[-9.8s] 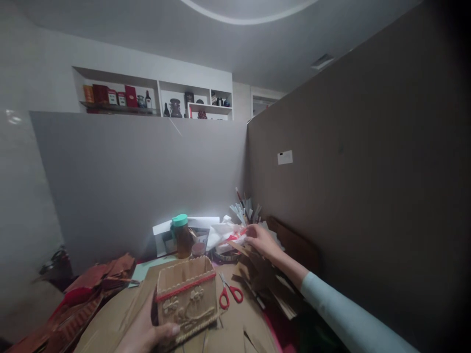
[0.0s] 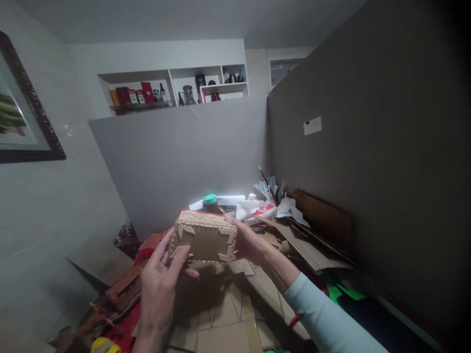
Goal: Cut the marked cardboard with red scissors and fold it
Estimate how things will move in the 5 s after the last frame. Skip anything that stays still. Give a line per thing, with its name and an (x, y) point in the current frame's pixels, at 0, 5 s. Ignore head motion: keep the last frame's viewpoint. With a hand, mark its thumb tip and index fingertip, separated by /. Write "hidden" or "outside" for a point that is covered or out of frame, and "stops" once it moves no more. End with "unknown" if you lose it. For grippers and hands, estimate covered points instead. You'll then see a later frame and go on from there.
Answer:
small cardboard box with red trim: (204, 240) (196, 228)
cardboard sheet marked with triangles: (227, 329) (218, 351)
left hand: (189, 243)/(176, 229) (185, 341)/(199, 340)
right hand: (223, 217)/(216, 236) (209, 230)/(210, 223)

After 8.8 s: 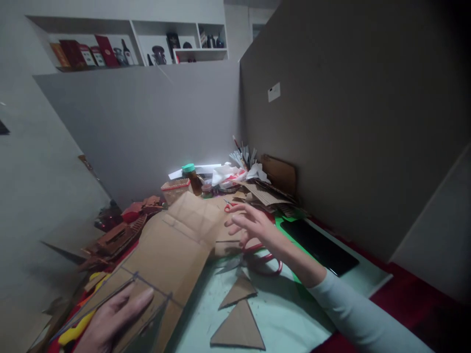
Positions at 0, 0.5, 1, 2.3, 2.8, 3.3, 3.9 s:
cardboard sheet marked with triangles: (156, 275) (182, 227) (160, 242) hidden hidden (166, 251) (122, 228)
large red scissors: (254, 260) (254, 260) (254, 260) (254, 260) (254, 260) (245, 255) (240, 242)
right hand: (227, 221)/(226, 216) (229, 229)/(224, 219) (230, 278)/(230, 276) (233, 293)/(231, 285) (233, 281)/(235, 280) (254, 258)/(249, 262) (237, 248)/(232, 234)

